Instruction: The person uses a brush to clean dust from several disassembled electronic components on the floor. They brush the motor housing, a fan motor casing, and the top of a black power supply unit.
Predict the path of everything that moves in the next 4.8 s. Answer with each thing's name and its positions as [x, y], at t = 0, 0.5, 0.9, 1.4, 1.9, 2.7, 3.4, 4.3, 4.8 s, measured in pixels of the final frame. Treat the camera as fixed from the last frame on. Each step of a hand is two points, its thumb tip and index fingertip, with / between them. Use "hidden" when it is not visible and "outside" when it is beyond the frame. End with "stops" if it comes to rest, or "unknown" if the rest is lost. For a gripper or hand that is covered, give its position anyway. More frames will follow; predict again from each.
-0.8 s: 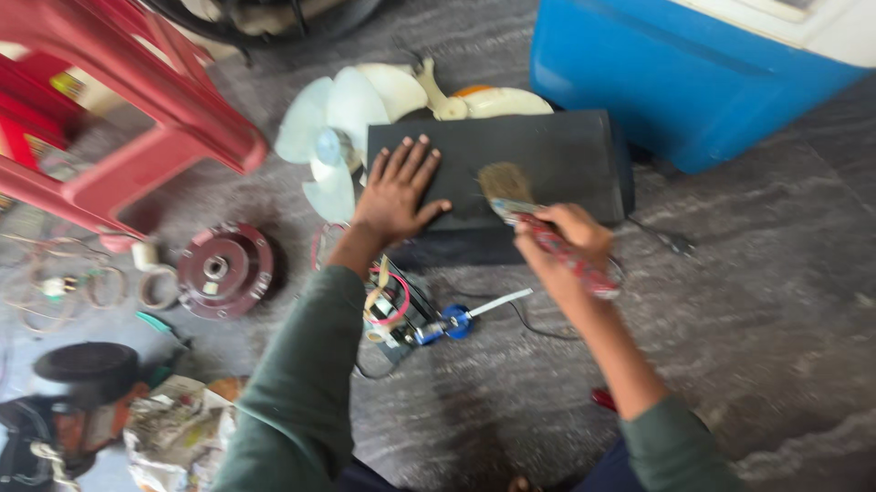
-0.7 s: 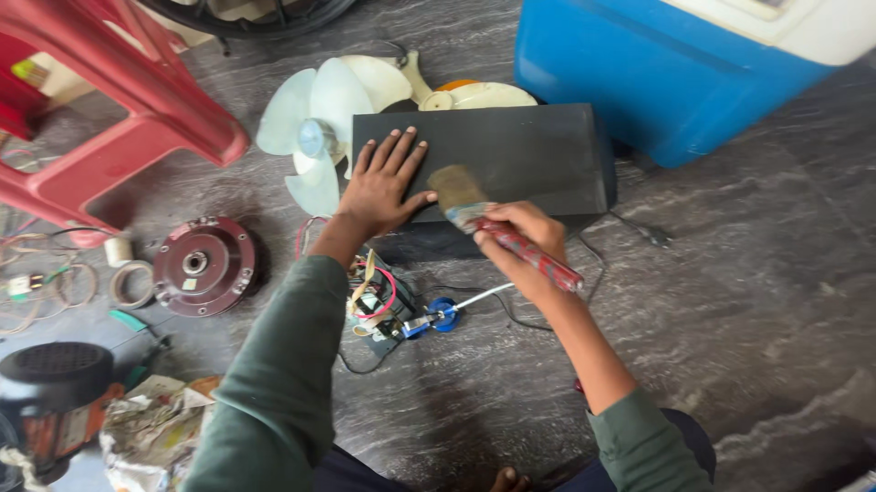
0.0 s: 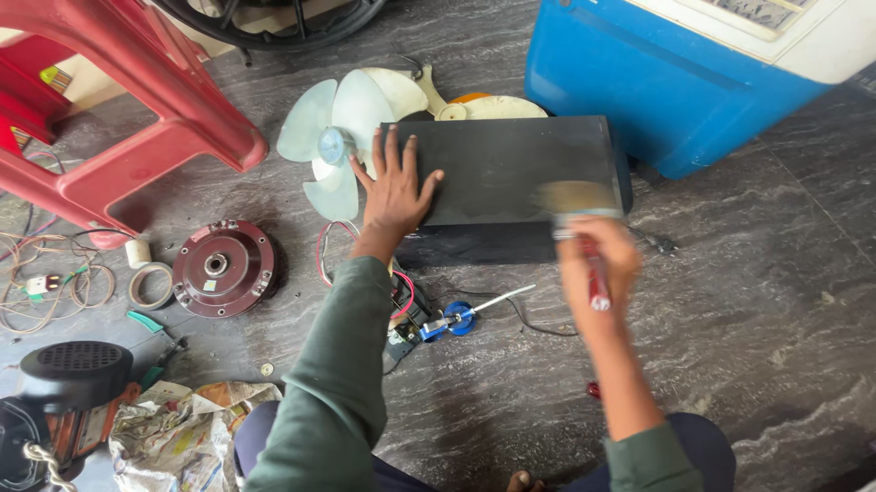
paintbrush with red handle: [587, 243] [537, 246] [479, 263] [642, 185] [562, 222] [598, 227] [569, 234] [528, 218] [560, 228]
left hand: [440, 175]/[414, 139] [414, 153]/[369, 147] [406, 151]/[387, 177] [409, 148]/[387, 175] [410, 147]/[386, 170] [434, 160]/[402, 120] [421, 143]/[376, 153] [429, 144]/[382, 143] [430, 148]/[383, 117]
right hand: [564, 237]/[563, 228] [518, 247]/[517, 244] [466, 253]/[465, 252] [619, 184]/[622, 191] [542, 215]/[539, 215] [589, 215]/[587, 213] [555, 217]/[558, 217] [521, 212]/[525, 212] [545, 221]/[549, 219]

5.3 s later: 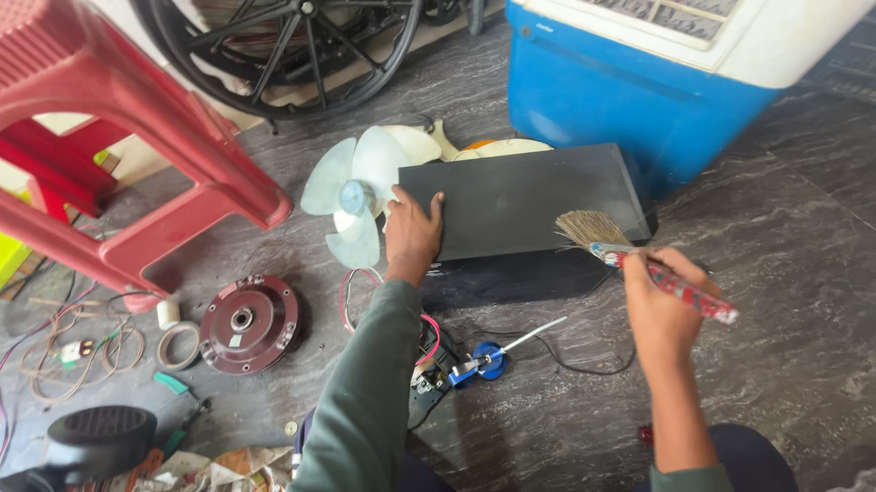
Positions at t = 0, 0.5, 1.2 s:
paintbrush with red handle: [641, 264] [569, 271] [638, 262]
right hand: [619, 249]/[618, 253] [563, 267]/[565, 262] [611, 255]/[610, 247]

